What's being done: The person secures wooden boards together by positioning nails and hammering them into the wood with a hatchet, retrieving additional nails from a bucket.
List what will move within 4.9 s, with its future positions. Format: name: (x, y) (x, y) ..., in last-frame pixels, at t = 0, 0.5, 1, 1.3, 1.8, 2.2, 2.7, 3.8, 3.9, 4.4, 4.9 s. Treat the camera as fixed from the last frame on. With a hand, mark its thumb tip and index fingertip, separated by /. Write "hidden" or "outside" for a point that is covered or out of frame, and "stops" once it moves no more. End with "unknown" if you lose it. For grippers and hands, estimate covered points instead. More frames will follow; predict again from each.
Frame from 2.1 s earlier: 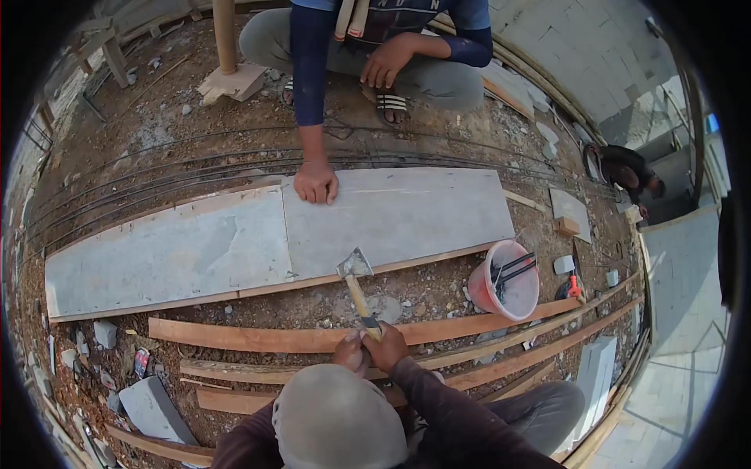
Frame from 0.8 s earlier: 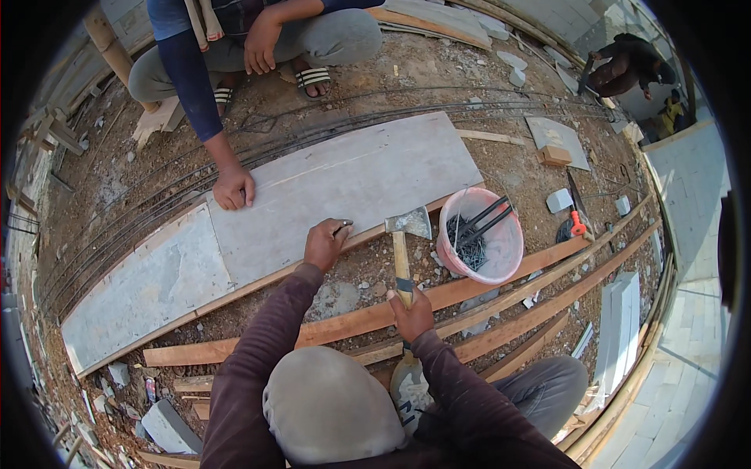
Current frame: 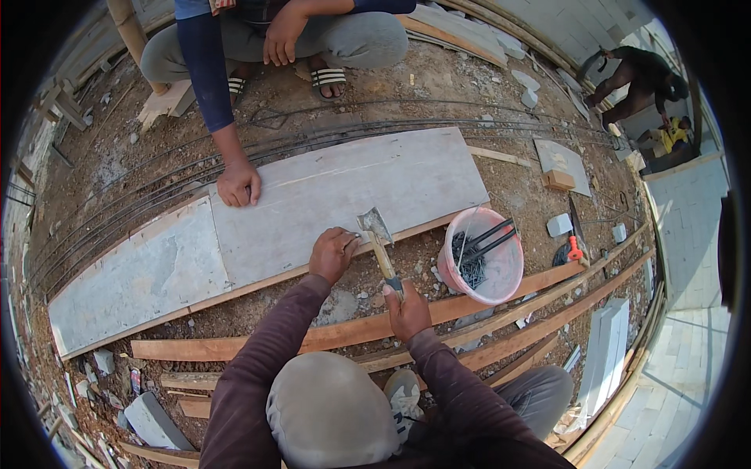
hatchet with wooden handle: (383, 252) (401, 237) (445, 224) (375, 241) (409, 251) (303, 267) (330, 269) (376, 254) (382, 253) (487, 284) (473, 320)
left hand: (358, 238)/(354, 236) (303, 239)/(295, 217) (255, 257)/(229, 239) unknown
right hand: (386, 289)/(396, 288) (394, 283)/(404, 280) (403, 271)/(410, 266) (382, 280)/(393, 272) (387, 279)/(401, 272) (338, 290)/(357, 275) (362, 299)/(378, 289) (375, 275)/(389, 298) (395, 271)/(414, 288) (517, 316)/(529, 307) (508, 356)/(512, 348)

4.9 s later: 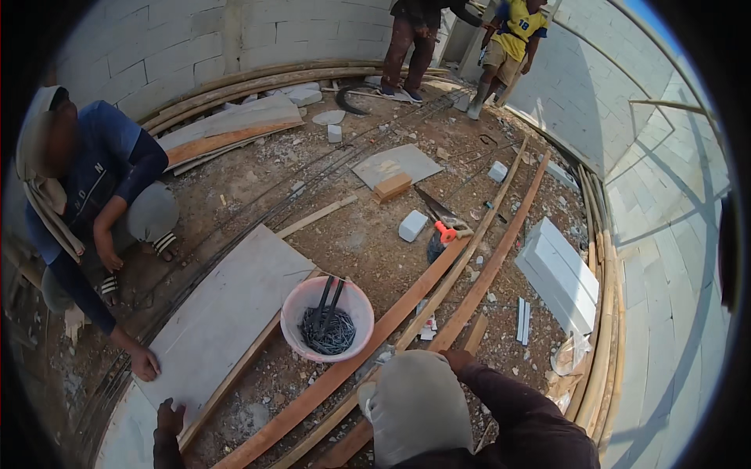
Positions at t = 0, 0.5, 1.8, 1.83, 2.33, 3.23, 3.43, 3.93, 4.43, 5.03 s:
hatchet with wooden handle: (385, 361) (397, 374) (402, 384) (402, 384) (408, 385) (429, 309) (426, 306) (390, 341) (400, 313) (350, 291)
small bunch of steel nails: hidden hidden hidden hidden hidden (373, 374) (392, 371) (392, 376) (374, 367) (337, 341)
left hand: (182, 403)/(169, 397) (303, 341)/(292, 352) (353, 322)/(351, 326) (353, 323)/(351, 327) (359, 326)/(353, 328) (371, 374)/(368, 378) (387, 377)/(382, 379) (393, 377)/(390, 377) (377, 374)/(380, 374) (337, 337)/(337, 332)
right hand: (439, 368)/(441, 358) (419, 387)/(426, 375) (421, 394)/(427, 381) (421, 394)/(427, 381) (426, 393)/(431, 382) (419, 335)/(428, 339) (408, 335)/(418, 341) (391, 360)/(399, 358) (390, 348)/(399, 349) (345, 327)/(346, 323)

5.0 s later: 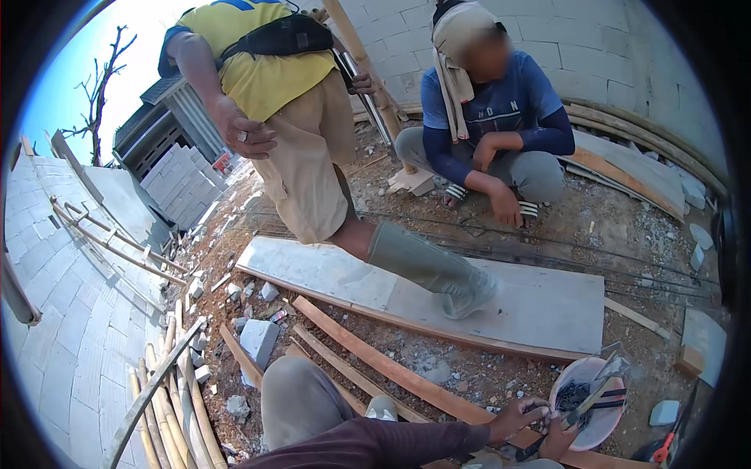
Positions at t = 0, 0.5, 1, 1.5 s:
hatchet with wooden handle: (591, 395) (638, 435) (637, 422) (660, 456)
pink bucket of nails with pincers: (588, 402) (588, 402) (589, 403) (622, 407)
small bunch of steel nails: (541, 410) (511, 350) (494, 347) (517, 330)
left hand: (545, 408)/(549, 406) (527, 353)/(525, 356) (506, 343)/(504, 346) (524, 332)/(521, 329)
right hand: (556, 411)/(560, 410) (613, 440)/(613, 451) (608, 432)/(609, 432) (637, 454)/(631, 465)

